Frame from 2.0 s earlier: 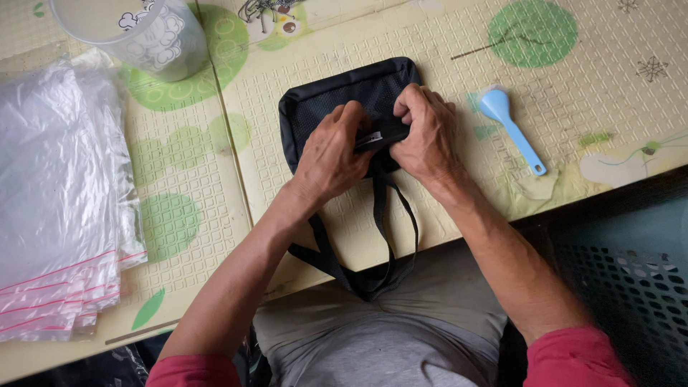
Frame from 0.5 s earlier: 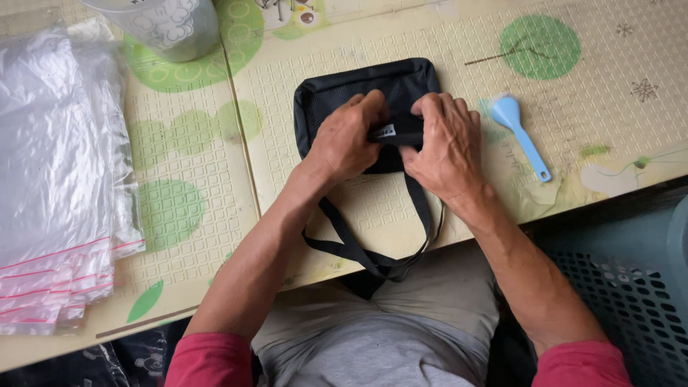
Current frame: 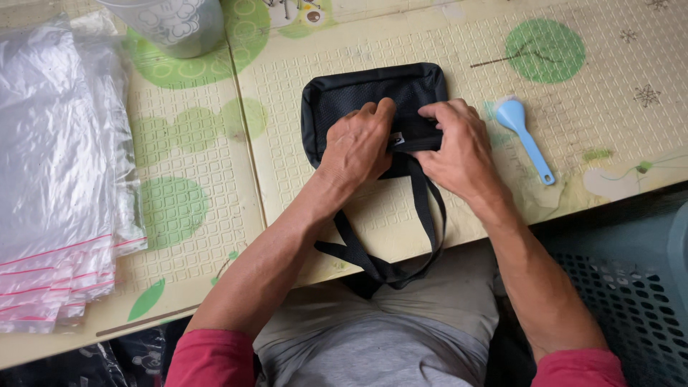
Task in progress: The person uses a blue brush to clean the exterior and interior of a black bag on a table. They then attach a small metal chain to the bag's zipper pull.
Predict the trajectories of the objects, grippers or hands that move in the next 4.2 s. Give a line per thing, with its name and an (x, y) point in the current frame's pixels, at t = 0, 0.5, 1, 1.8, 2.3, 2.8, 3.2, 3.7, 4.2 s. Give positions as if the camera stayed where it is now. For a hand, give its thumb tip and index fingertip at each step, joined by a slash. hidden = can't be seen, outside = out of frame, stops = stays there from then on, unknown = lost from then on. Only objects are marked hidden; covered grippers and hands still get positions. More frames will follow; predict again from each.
left hand: (378, 151)/(383, 124) (387, 150)/(382, 125) (389, 154)/(382, 128) (398, 173)/(379, 137) (394, 173)/(382, 139) (394, 172)/(381, 142) (391, 172)/(381, 143) (392, 165)/(386, 138) (385, 159)/(387, 140)
right hand: (422, 151)/(421, 114) (422, 148)/(441, 110) (414, 172)/(418, 165) (401, 300)/(382, 249) (441, 222)/(440, 222) (430, 217)/(424, 222) (454, 215)/(445, 217) (427, 211)/(412, 211) (406, 146)/(416, 151)

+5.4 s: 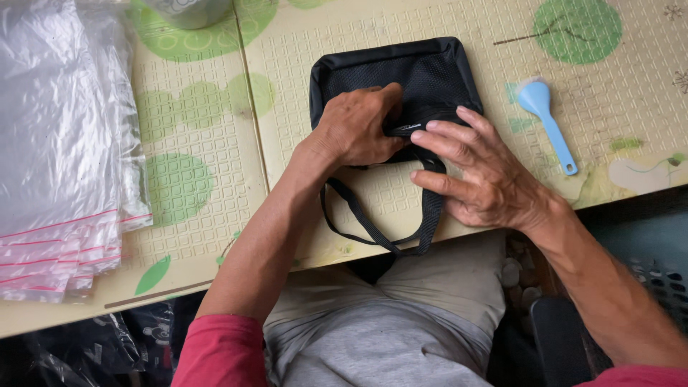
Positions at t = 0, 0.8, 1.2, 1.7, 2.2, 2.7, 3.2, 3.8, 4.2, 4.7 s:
black zippered bag with strap: (396, 101) (399, 101) (395, 103) (394, 102) (392, 98) (391, 94) (393, 91) (389, 87) (386, 92) (383, 102)
left hand: (401, 139)/(396, 113) (363, 168)/(365, 159) (308, 195)/(342, 184) (304, 193)/(316, 184) (305, 191)/(311, 184) (402, 187)/(383, 156) (413, 144)/(421, 133) (433, 163)/(433, 140) (455, 137)/(432, 141) (393, 164)/(405, 159)
right hand: (431, 179)/(404, 175) (437, 178)/(414, 184) (429, 196)/(406, 194) (439, 151)/(425, 164) (453, 110)/(461, 131) (456, 106)/(452, 115) (458, 105)/(471, 114) (469, 119)/(446, 71) (460, 132)/(442, 89) (464, 136)/(445, 89)

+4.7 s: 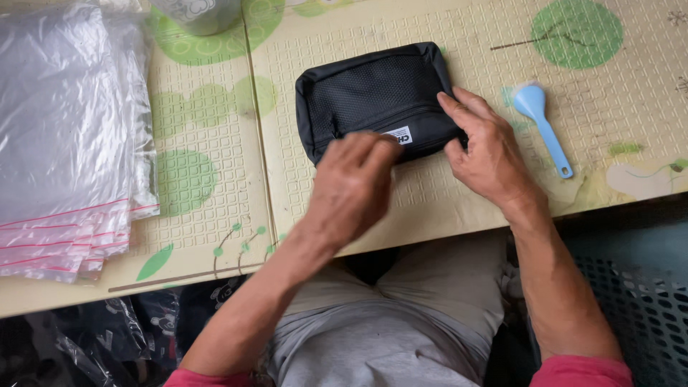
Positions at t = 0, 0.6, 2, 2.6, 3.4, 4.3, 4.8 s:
black zippered bag with strap: (377, 104) (373, 109) (375, 113) (375, 113) (373, 115) (366, 115) (364, 117)
left hand: (383, 162)/(394, 157) (322, 170)/(329, 156) (320, 162)/(324, 159) (321, 154)/(326, 156) (373, 175)/(372, 158) (372, 167)/(379, 158) (379, 164)/(378, 155)
right hand: (456, 137)/(436, 92) (380, 163)/(371, 160) (373, 186)/(389, 174) (332, 163)/(350, 166) (438, 172)/(413, 169) (385, 195)/(422, 159) (386, 187)/(420, 123)

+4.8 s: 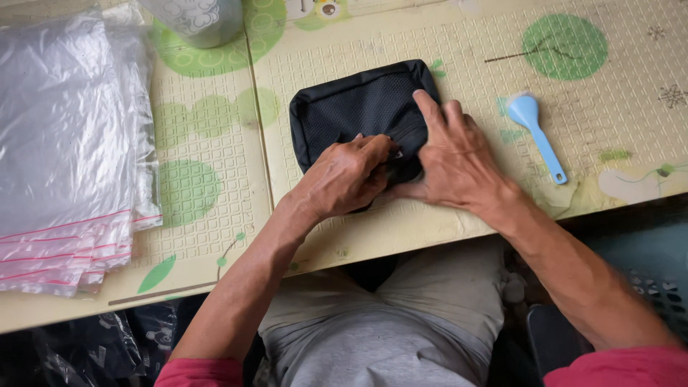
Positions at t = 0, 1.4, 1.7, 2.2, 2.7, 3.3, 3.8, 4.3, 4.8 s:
left hand: (383, 172)/(382, 163) (388, 170)/(390, 166) (387, 168)/(388, 165) (389, 169)/(386, 163) (390, 172)/(384, 165) (387, 174)/(384, 168) (390, 170)/(387, 167) (391, 177)/(388, 172) (398, 175)/(389, 167)
right hand: (389, 194)/(422, 132) (410, 182)/(408, 181) (421, 171)/(434, 164) (440, 153)/(439, 158) (443, 147)/(442, 157) (401, 162)/(421, 166) (401, 173)/(413, 171) (437, 166)/(447, 165) (432, 163)/(442, 158)

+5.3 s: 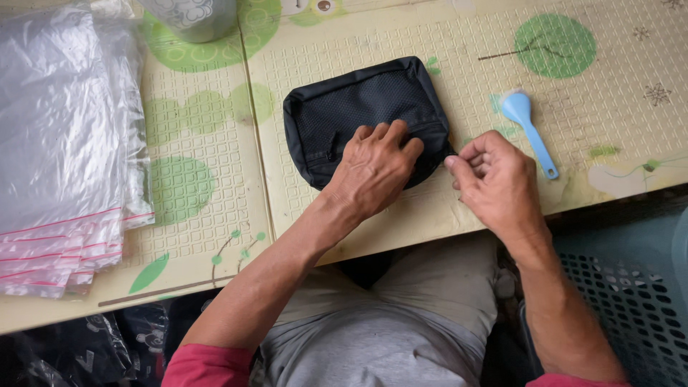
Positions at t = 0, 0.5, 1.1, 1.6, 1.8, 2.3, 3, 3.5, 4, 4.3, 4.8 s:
right hand: (453, 162)/(464, 159) (442, 161)/(444, 162) (444, 158)/(445, 156) (437, 146)/(444, 107) (435, 145)/(442, 117) (442, 148)/(458, 141) (417, 156)/(433, 152) (407, 164)/(433, 155) (411, 162)/(428, 156) (415, 156)/(426, 155) (426, 156)/(430, 155)

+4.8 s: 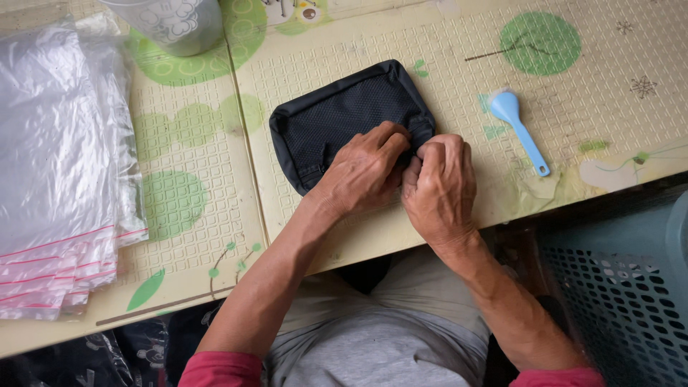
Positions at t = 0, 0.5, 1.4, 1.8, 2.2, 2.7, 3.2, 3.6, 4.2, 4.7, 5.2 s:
black zippered bag with strap: (351, 129) (351, 128) (347, 134) (347, 134) (343, 141) (349, 141) stops
small thin gray chain: hidden hidden hidden hidden hidden hidden hidden hidden outside outside (333, 64)
left hand: (403, 169)/(400, 153) (401, 164)/(400, 155) (394, 171)/(391, 167) (394, 175)/(385, 166) (419, 124)/(405, 101) (406, 118)/(397, 77) (402, 118)/(395, 76) (402, 119)/(393, 76) (399, 116)/(391, 77) (318, 28)/(319, 31) (327, 41)/(313, 37)
right hand: (417, 160)/(420, 159) (411, 152)/(415, 142) (432, 159)/(421, 149) (395, 186)/(389, 164) (398, 194)/(396, 177) outside outside outside outside outside (325, 57)/(328, 51)

